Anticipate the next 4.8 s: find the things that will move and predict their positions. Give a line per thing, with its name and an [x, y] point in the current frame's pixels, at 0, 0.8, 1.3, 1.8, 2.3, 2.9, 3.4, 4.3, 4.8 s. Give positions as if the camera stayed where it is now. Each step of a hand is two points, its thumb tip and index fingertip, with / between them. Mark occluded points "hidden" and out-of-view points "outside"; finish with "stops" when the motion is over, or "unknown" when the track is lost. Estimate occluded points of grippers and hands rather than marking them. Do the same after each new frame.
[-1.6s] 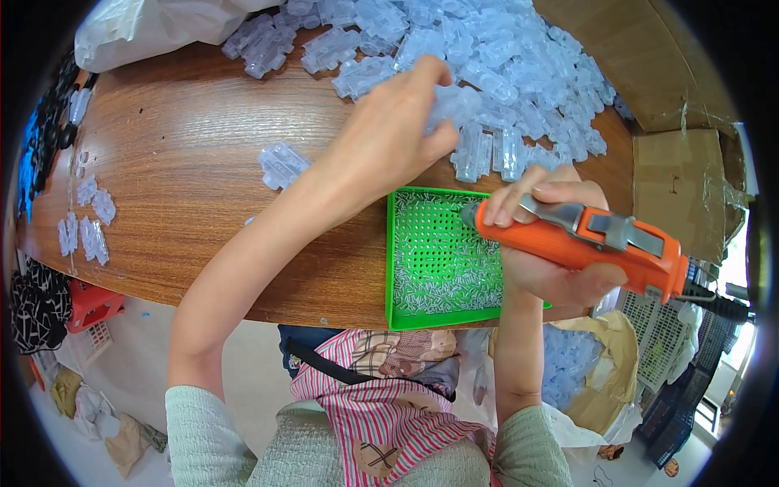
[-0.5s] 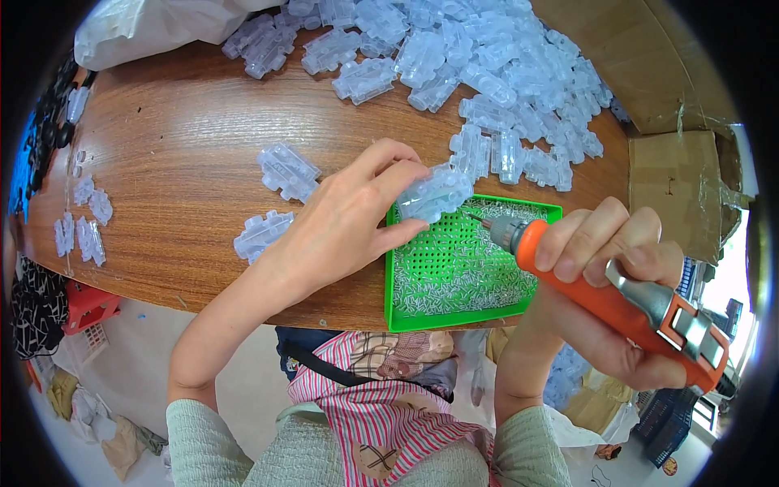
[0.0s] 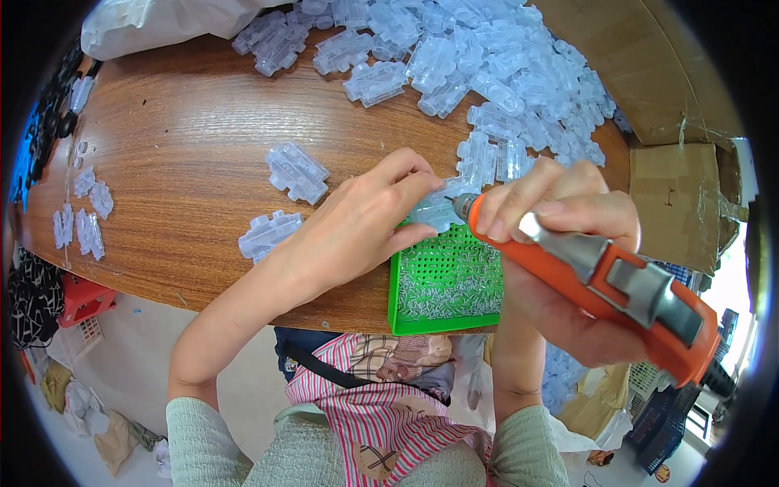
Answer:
orange electric screwdriver: [590, 280] [616, 255] [567, 236] [581, 253] [610, 293] [575, 298] [637, 263] [567, 239] [596, 274]
clear plastic part: [438, 207] [355, 179] stops
clear plastic part: [375, 83] [375, 83] [418, 121] [435, 199] [441, 206] [437, 207] [328, 167] [319, 136] [315, 120]
clear plastic part: hidden hidden hidden [395, 82] [395, 82] [395, 82] [395, 82] [414, 184] [436, 204]
left hand: [422, 232]/[433, 187] [338, 180]/[339, 115] [401, 126]/[406, 97] [423, 201]/[424, 175] [428, 235]/[427, 187] [427, 229]/[423, 186] [326, 196]/[301, 143] [396, 211]/[451, 103] [424, 227]/[460, 93]
right hand: [628, 388]/[563, 214] [657, 324]/[590, 203] [603, 294]/[519, 190] [622, 315]/[541, 205] [641, 399]/[607, 240] [613, 390]/[549, 223] [676, 343]/[625, 209] [597, 304]/[515, 193] [640, 346]/[570, 221]

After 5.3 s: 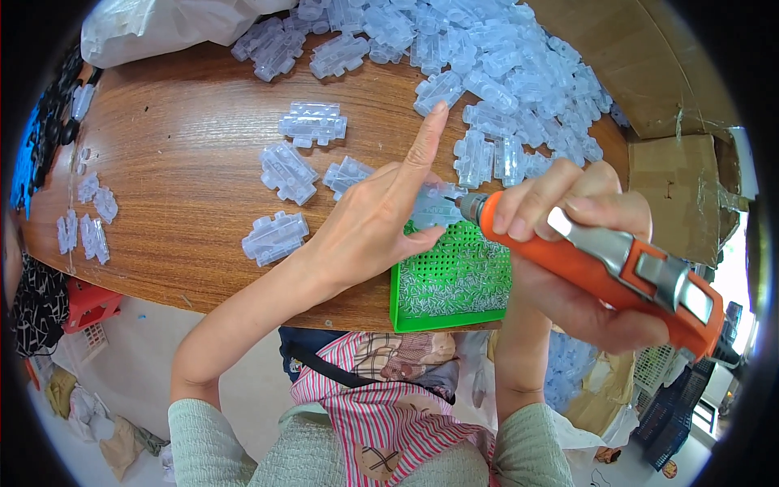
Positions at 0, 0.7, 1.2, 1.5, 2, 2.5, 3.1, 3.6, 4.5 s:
orange electric screwdriver: [599, 268] [623, 258] [597, 236] [566, 227] [559, 233] [617, 300] [580, 265] [643, 248] [558, 226]
clear plastic part: [435, 205] [442, 243] [439, 280] [394, 195] [415, 191] [440, 206] [433, 206] [379, 175] [229, 183]
clear plastic part: [438, 93] [438, 93] [438, 93] [438, 93] [438, 93] [438, 93] [438, 93] [438, 93] [398, 144]
left hand: [433, 229]/[434, 104] [424, 262]/[445, 222] [421, 311]/[449, 257] [396, 223]/[413, 123] [405, 218]/[425, 118] [436, 232]/[448, 129] [438, 230]/[454, 144] [372, 203]/[384, 132] [383, 134]/[385, 120]
right hand: [644, 370]/[590, 203] [698, 340]/[635, 187] [648, 298]/[566, 187] [612, 274]/[519, 186] [596, 288]/[510, 195] [670, 401]/[641, 256] [639, 353]/[551, 196] [706, 336]/[664, 195] [601, 286]/[510, 188]

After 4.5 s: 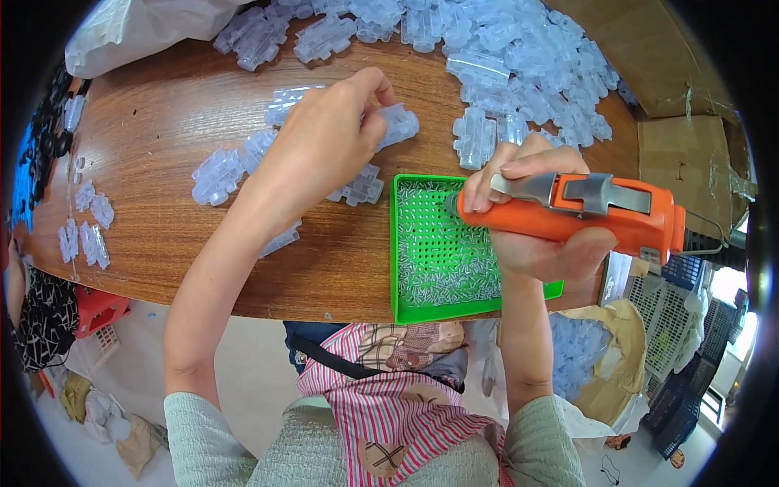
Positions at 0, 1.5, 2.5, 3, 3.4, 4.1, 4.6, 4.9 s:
orange electric screwdriver: [568, 212] [614, 268] [626, 279] [624, 268] [568, 223] [635, 295] [600, 252] [592, 256]
clear plastic part: [392, 125] [437, 189] [396, 240] [381, 205] [364, 167] [438, 187] [429, 186] [431, 188]
left hand: [375, 116]/[377, 101] [433, 210]/[438, 134] [430, 229]/[433, 195] [420, 240]/[419, 227] [397, 178]/[383, 146] [444, 220]/[446, 135] [442, 216]/[437, 136] [444, 214]/[446, 145]
right hand: [617, 279]/[514, 168] [645, 385]/[596, 196] [679, 370]/[627, 224] [687, 345]/[621, 205] [606, 284]/[510, 179] [673, 411]/[655, 239] [651, 364]/[572, 184] [660, 361]/[580, 180]

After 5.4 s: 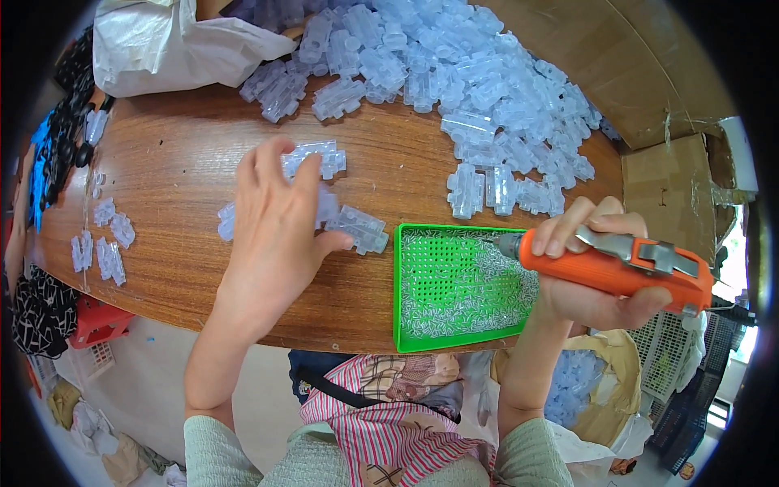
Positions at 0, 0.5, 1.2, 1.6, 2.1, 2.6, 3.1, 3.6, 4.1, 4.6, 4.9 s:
orange electric screwdriver: [615, 265] [581, 271] [524, 264] [586, 306] [556, 279] [625, 266] [604, 272] [537, 268] [575, 312] [568, 278] [555, 281]
clear plastic part: [320, 207] [258, 233] stops
clear plastic part: [467, 129] [462, 135] [399, 193] [429, 235] [423, 235] [372, 211] [289, 195] stops
clear plastic part: [465, 191] [465, 191] [465, 191] [465, 191] [465, 191] [465, 191] [465, 197] [422, 199] [425, 238] stops
left hand: [334, 217]/[328, 163] [439, 138]/[465, 109] [401, 224]/[409, 146] [423, 260]/[435, 170] [427, 260]/[435, 182] [369, 239]/[372, 182] [459, 179]/[483, 179] [405, 226]/[424, 174] [413, 264]/[432, 213] [417, 264]/[426, 188] [412, 261]/[424, 189]
right hand: [666, 331]/[602, 224] [622, 330]/[548, 232] [561, 316]/[472, 236] [639, 399]/[592, 254] [619, 347]/[521, 229] [691, 334]/[630, 212] [651, 328]/[586, 231] [583, 309]/[492, 237] [631, 386]/[561, 275] [613, 362]/[535, 231] [628, 347]/[535, 236]

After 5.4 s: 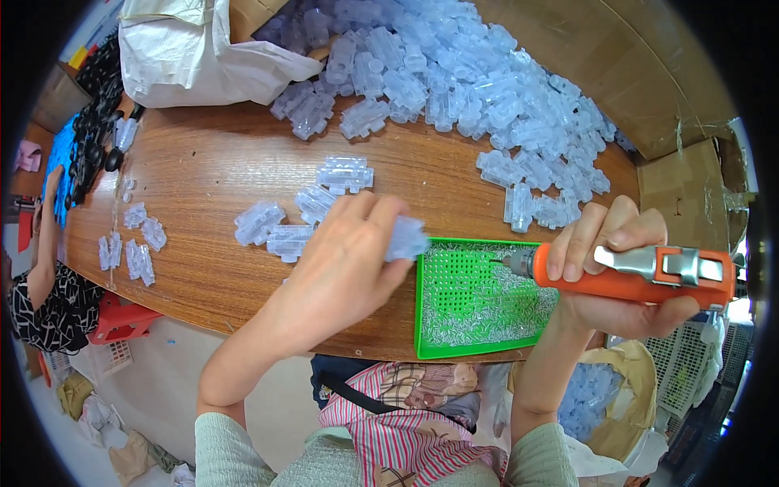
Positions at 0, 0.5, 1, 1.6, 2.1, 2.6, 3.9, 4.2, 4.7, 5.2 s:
orange electric screwdriver: [631, 274] [575, 268] [553, 277] [607, 317] [567, 285] [616, 287] [537, 269] [600, 319] [578, 278] [562, 286]
clear plastic part: [403, 239] [393, 276] stops
clear plastic part: [364, 118] [369, 117] [463, 246] [460, 249] [451, 248] [459, 244] [358, 189] stops
clear plastic part: [312, 113] [312, 113] [312, 113] [312, 113] [312, 113] [312, 113] [416, 186] [450, 249] [450, 252] [452, 255]
left hand: [401, 262]/[402, 214] [366, 131]/[353, 91] [450, 261]/[500, 195] [453, 272]/[479, 182] [457, 266]/[468, 176] [459, 265]/[475, 204] [410, 211]/[421, 148] [443, 276]/[465, 197] [443, 274]/[461, 208] [447, 275]/[464, 229]
right hand: [691, 330]/[622, 241] [605, 307]/[535, 239] [581, 318]/[511, 252] [654, 401]/[607, 280] [621, 341]/[531, 224] [688, 355]/[621, 242] [563, 318]/[486, 240] [658, 396]/[600, 286] [629, 351]/[547, 240] [569, 375]/[510, 240]

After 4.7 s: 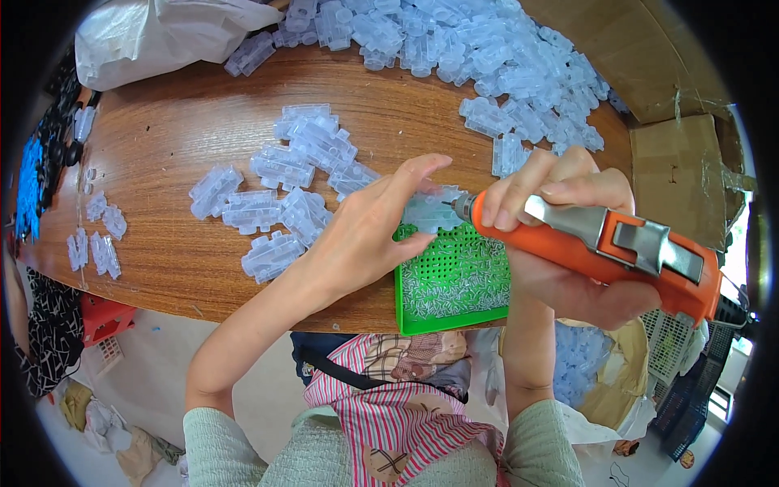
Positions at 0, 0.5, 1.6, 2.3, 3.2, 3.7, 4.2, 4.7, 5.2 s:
orange electric screwdriver: [594, 246] [581, 258] [561, 250] [539, 248] [611, 282] [627, 296] [630, 296] [631, 307] [631, 312]
clear plastic part: [432, 211] [436, 214] [309, 199] stops
clear plastic part: [250, 54] [250, 54] [261, 71] [243, 93] [432, 207] [296, 161] [269, 164] stops
clear plastic part: hidden hidden hidden hidden hidden outside outside [412, 167] [385, 180]
left hand: [425, 235]/[443, 159] [430, 237]/[448, 183] [257, 78]/[257, 49] [231, 93]/[243, 63] [429, 243]/[436, 159] [302, 133]/[294, 93] [320, 23]/outside [385, 175]/[388, 141] [437, 216]/[478, 170]
right hand: [646, 336]/[559, 197] [584, 367]/[513, 196] [598, 316]/[507, 209] [537, 285]/[474, 217] [657, 382]/[607, 231] [662, 375]/[620, 251] [653, 361]/[606, 246] [650, 382]/[611, 253] [647, 387]/[610, 260]

